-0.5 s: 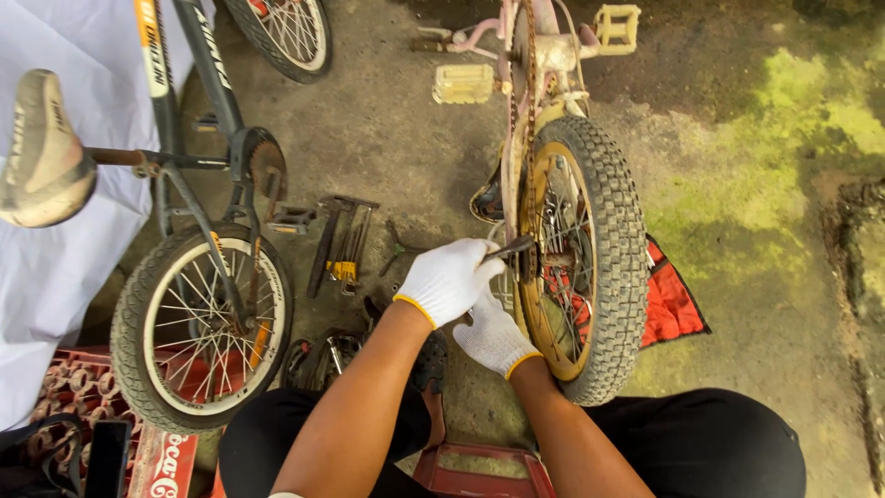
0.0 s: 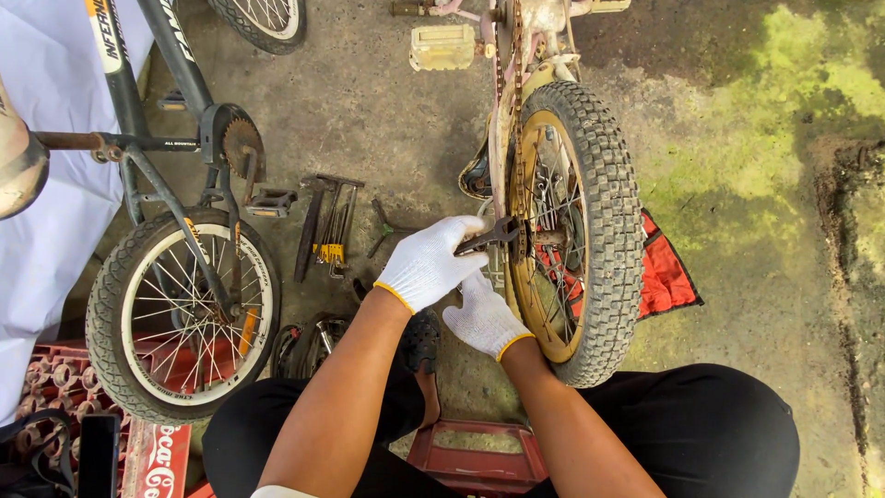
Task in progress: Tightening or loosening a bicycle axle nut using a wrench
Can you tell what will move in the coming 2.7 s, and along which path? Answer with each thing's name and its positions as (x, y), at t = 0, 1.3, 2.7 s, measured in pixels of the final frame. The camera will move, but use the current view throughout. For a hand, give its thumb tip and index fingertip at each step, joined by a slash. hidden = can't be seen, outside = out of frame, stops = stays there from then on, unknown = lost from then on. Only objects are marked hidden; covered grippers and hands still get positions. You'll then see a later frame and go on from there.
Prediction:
dark metal wrench: (485, 239) (379, 265) (402, 267)
left hand: (490, 255)/(483, 226) (397, 267)/(390, 278) (403, 277)/(400, 271)
right hand: (453, 313)/(465, 265) (442, 299)/(473, 249) (442, 304)/(480, 258)

